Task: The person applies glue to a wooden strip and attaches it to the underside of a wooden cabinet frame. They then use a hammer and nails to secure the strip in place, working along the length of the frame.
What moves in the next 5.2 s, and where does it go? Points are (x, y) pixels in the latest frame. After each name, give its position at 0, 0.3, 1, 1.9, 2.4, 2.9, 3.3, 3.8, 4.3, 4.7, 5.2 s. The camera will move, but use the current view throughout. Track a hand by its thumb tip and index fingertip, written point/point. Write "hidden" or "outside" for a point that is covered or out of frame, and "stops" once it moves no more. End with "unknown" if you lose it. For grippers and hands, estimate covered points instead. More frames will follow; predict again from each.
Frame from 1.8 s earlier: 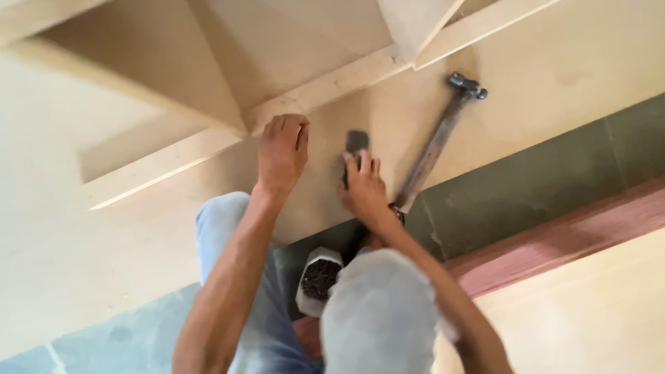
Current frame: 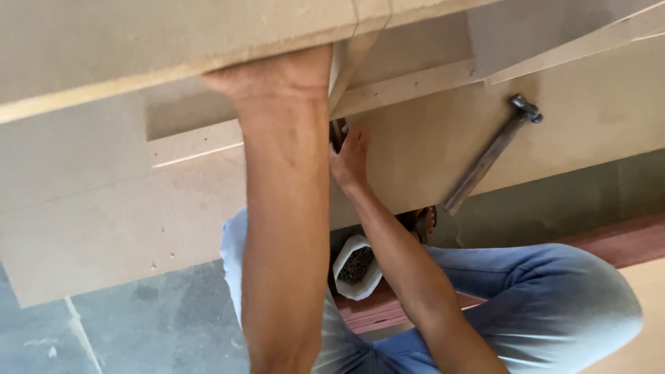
ball-peen hammer: (492, 152) (492, 152) (428, 169) (388, 151) (373, 150) (377, 155) (370, 160) (385, 137) (387, 132) (389, 154) (380, 147)
wooden cabinet frame: (343, 47) (342, 64) stops
left hand: (185, 26)/outside (210, 30)/outside (342, 115)/(306, 91) (337, 116)/(303, 94) (335, 115)/(303, 92) (335, 118)/(303, 95) (335, 118)/(303, 94) (337, 114)/(302, 92) (330, 106)/(296, 84) (332, 110)/(299, 86) (337, 107)/(297, 84)
right hand: (327, 142)/(347, 127) (379, 129)/(414, 117) (412, 188)/(421, 183) (375, 168)/(385, 161) (372, 171)/(382, 162) (376, 169)/(387, 162) (371, 171)/(381, 161) (376, 164)/(387, 159) (381, 156)/(389, 149) (377, 166)/(387, 160) (374, 167)/(382, 164)

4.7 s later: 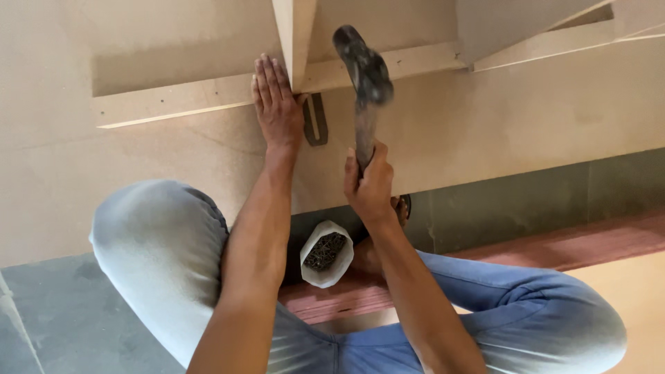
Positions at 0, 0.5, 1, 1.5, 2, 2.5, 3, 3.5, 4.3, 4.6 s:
ball-peen hammer: (365, 140) (356, 132) (401, 113) (402, 120) (440, 158) (441, 151) (470, 158) stops
slotted flat metal blade: (314, 113) (314, 113) (314, 113) (314, 113) (314, 113) (314, 113) (314, 113) (306, 99) (430, 69) (434, 66)
wooden cabinet frame: (312, 31) (312, 31) (312, 31) (312, 31) (312, 31) (312, 31) (312, 31) outside outside outside
left hand: (308, 88)/(273, 58) (314, 86)/(271, 55) (306, 90)/(273, 59) (306, 93)/(272, 60) (293, 88)/(278, 52) (274, 50)/(288, 33) (265, 39)/(281, 11) outside outside outside
right hand: (351, 152)/(362, 146) (348, 154)/(357, 150) (399, 130)/(417, 122) (392, 136)/(401, 111) (436, 165)/(452, 154) (366, 136)/(378, 118) (451, 136)/(473, 123) (296, 126)/(320, 105) (422, 83)/(438, 65) (427, 82)/(443, 66)

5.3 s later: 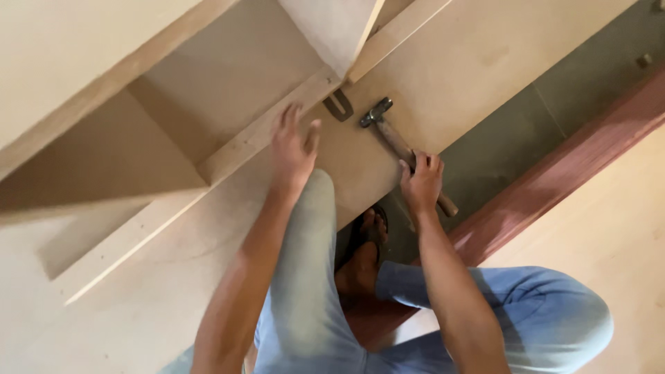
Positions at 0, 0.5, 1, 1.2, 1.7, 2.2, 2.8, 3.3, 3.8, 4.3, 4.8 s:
ball-peen hammer: (412, 159) (417, 164) (392, 162) (370, 154) (357, 129) (366, 112) (380, 127) (356, 132) (364, 122) (375, 141) (382, 146)
left hand: (317, 122)/(299, 103) (352, 90)/(325, 55) (320, 106)/(325, 79) (312, 125)/(320, 99) (313, 123)/(320, 100) (309, 127)/(319, 98) (309, 127)/(316, 99) (309, 128)/(317, 98) (308, 126)/(316, 98) (319, 120)/(319, 96) (340, 95)/(317, 61)
right hand: (404, 162)/(417, 151) (409, 165)/(422, 153) (390, 165)/(394, 162) (364, 160)/(372, 153) (354, 138)/(363, 100) (362, 125)/(376, 92) (365, 139)/(385, 110) (356, 144)/(363, 111) (359, 138)/(374, 112) (367, 157)/(388, 131) (373, 145)/(372, 150)

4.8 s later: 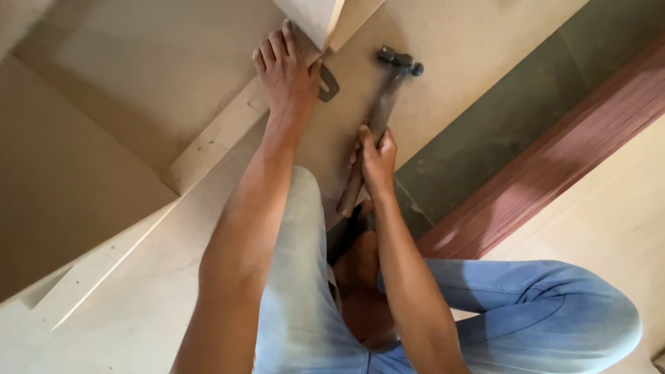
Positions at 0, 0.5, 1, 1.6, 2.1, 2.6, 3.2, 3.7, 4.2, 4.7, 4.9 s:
ball-peen hammer: (375, 127) (379, 137) (388, 141) (372, 128) (372, 128) (372, 128) (372, 128) (372, 128) (332, 182) (284, 175) (299, 166)
slotted flat metal blade: (326, 82) (326, 82) (326, 82) (325, 85) (318, 81) (292, 91) (257, 120) (257, 137) stops
wooden cabinet frame: (109, 119) (109, 119) (109, 119) (32, 158) outside outside outside outside stops
left hand: (321, 66)/(286, 27) (291, 100)/(266, 49) (249, 153)/(233, 111) outside outside outside outside (205, 108)/(191, 85) (258, 174)/(232, 133) (260, 181)/(230, 136) (257, 180)/(231, 136)
right hand: (363, 129)/(363, 134) (367, 137)/(367, 137) (377, 143)/(381, 143) (322, 109)/(340, 85) (318, 92)/(328, 72) (297, 109)/(305, 88) (258, 128)/(269, 109) (334, 132)/(371, 107) (322, 191)/(330, 173) (280, 187)/(294, 179) (289, 188)/(301, 179)

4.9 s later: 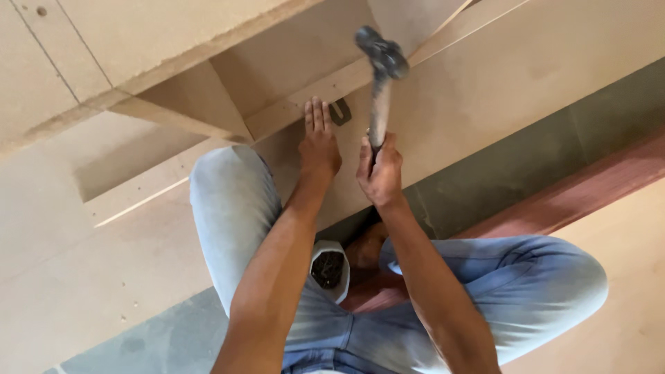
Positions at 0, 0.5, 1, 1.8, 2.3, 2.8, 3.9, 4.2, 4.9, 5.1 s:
ball-peen hammer: (378, 125) (365, 145) (377, 129) (385, 148) (363, 137) (364, 141) (413, 160) (414, 160) (403, 153) (406, 151)
right hand: (366, 139)/(375, 137) (361, 150)/(369, 150) (367, 144)/(376, 140) (368, 143)/(376, 141) (359, 140)/(370, 137) (359, 145)/(369, 142) (415, 148)/(408, 159) (415, 149)/(409, 159) (399, 148)/(393, 158) (401, 146)/(396, 155)

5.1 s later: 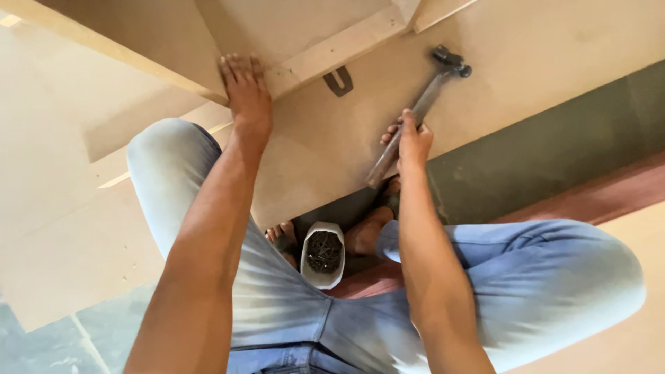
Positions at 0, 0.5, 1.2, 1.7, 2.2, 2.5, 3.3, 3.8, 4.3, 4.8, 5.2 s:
ball-peen hammer: (414, 117) (404, 116) (404, 116) (404, 116) (404, 116) (414, 120) (328, 98) (321, 111) (330, 109) (336, 99) (334, 113)
slotted flat metal blade: (338, 79) (329, 78) (308, 76) (282, 82) (265, 86) stops
wooden cabinet frame: (182, 42) (182, 42) (168, 34) (137, 24) (63, 10) stops
left hand: (258, 88)/(252, 54) outside outside outside outside (307, 127)/(289, 95) (295, 122)/(275, 79) stops
right hand: (406, 109)/(401, 120) (336, 95)/(355, 76) (303, 87)/(324, 83) (285, 94)/(302, 90) (337, 96)/(363, 78) (396, 124)/(416, 115) (323, 121)/(332, 113) (317, 119)/(327, 117) (324, 118)/(333, 112) (321, 116)/(330, 113) (317, 123)/(324, 116)

